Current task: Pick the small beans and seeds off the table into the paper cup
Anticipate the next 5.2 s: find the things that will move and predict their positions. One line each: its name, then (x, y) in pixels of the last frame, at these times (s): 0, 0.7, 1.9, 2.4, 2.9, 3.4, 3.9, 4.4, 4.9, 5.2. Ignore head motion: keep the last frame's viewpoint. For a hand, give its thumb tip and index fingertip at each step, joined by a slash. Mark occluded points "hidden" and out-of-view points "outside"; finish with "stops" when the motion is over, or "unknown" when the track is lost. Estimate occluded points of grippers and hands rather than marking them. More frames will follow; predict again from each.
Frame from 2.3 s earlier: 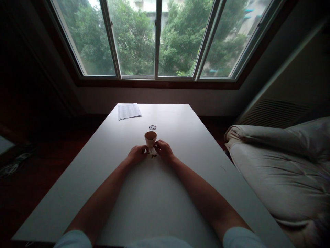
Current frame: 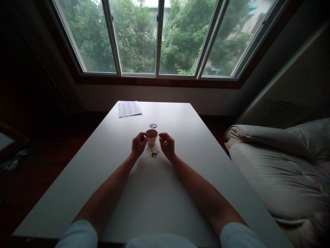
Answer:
small seed: hidden hidden (146, 147) (149, 142) (148, 136) (148, 135) hidden hidden hidden hidden
left hand: (147, 136)/(147, 137) (145, 144)/(145, 144) (144, 149)/(146, 148) (148, 144)/(149, 144) (149, 138)/(149, 138) (148, 137)/(149, 136) (148, 144)/(149, 142) (153, 155)/(154, 149) (153, 153)/(153, 148) (151, 150)/(152, 147)
right hand: (162, 138)/(159, 137) (161, 142)/(158, 141) (164, 143)/(162, 143) (162, 144)/(161, 144) (162, 144)/(160, 143) (162, 144)/(160, 144) (161, 145)/(160, 145) (160, 154)/(157, 152) (159, 151)/(157, 151) (159, 147)/(157, 147)

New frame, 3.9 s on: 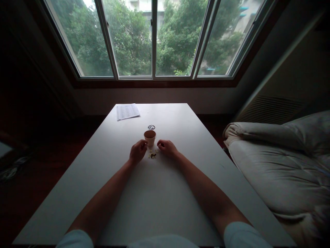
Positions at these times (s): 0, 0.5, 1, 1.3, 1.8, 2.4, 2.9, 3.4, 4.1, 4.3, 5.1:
small dark bean: hidden hidden (155, 151) (155, 147) (157, 143) (158, 141) (158, 140) (158, 135) (154, 133) (154, 133) hidden
left hand: (146, 145)/(148, 144) (152, 156)/(153, 150) (152, 154)/(152, 149) (150, 151)/(150, 149) (149, 152)/(148, 151) (148, 151)/(148, 151) (148, 151)/(147, 151) (148, 151)/(148, 151) (148, 151)/(148, 151) (147, 151)/(149, 150) (144, 151)/(145, 150)
right hand: (160, 146)/(158, 146) (158, 155)/(156, 153) (158, 153)/(156, 152) (158, 149)/(156, 148) (158, 145)/(157, 144) (160, 141)/(160, 139) (161, 140)/(161, 139) (162, 133)/(161, 132) (157, 134)/(155, 132) (157, 134)/(155, 133) (151, 150)/(149, 150)

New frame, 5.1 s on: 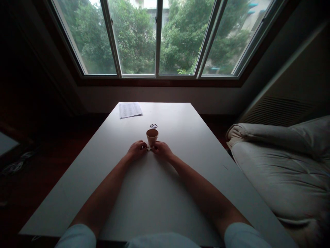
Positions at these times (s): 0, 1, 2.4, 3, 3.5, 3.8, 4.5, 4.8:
small dark round bean: hidden hidden (162, 139) (162, 140) (162, 140) (161, 138) (158, 132) (157, 132)
right hand: (153, 149)/(151, 149) (153, 148)/(152, 147) (167, 138)/(164, 137) (164, 141)/(162, 139) (163, 142)/(162, 142) (163, 138)/(163, 139) (159, 133)/(159, 131) (160, 133)/(158, 131)

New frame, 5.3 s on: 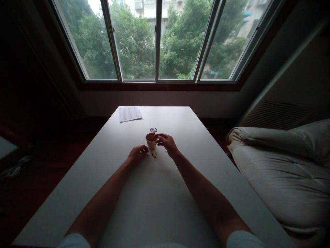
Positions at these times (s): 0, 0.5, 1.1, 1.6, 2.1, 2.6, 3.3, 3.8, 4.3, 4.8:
pale seed: hidden hidden (150, 145) (150, 145) (150, 145) (153, 142) (156, 138) (158, 137) hidden hidden
right hand: (158, 137)/(156, 137) (153, 144)/(151, 144) (152, 149)/(150, 148) (153, 149)/(152, 148) (152, 149)/(151, 149) (154, 147)/(154, 147) (156, 139)/(157, 139) (159, 138)/(158, 138) (159, 148)/(159, 149) (161, 158)/(157, 158)

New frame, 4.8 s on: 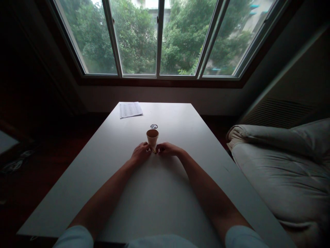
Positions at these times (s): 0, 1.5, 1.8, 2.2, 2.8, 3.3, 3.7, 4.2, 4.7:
small brown bean: (156, 152) (155, 151) (155, 150) (154, 146) (157, 132) (158, 133) hidden hidden hidden
right hand: (162, 154)/(158, 154) (158, 153)/(155, 152) (159, 152)/(155, 151) (157, 149)/(154, 148) (158, 135)/(157, 134) (160, 135)/(158, 133) (157, 141)/(155, 140) (157, 146)/(155, 145) (155, 151)/(154, 150)

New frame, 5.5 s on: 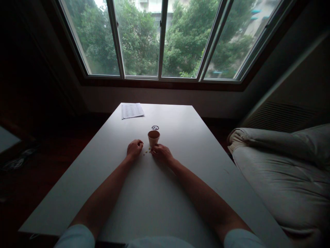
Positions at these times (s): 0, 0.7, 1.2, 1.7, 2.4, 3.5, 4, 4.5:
small pale seed: (151, 151) (158, 139) (157, 135) hidden hidden hidden hidden hidden
left hand: (142, 144)/(143, 144) (144, 146)/(145, 147) (146, 147)/(146, 147) (149, 148)/(149, 147) (148, 148)/(150, 147) (148, 149)/(148, 149) (150, 149)/(151, 149) (150, 149)/(151, 150)
right hand: (153, 153)/(151, 151) (159, 140)/(158, 140) (159, 137)/(159, 136) (163, 138)/(162, 139) (158, 149)/(155, 148) (160, 147)/(157, 147) (159, 149)/(158, 148) (158, 151)/(156, 150)

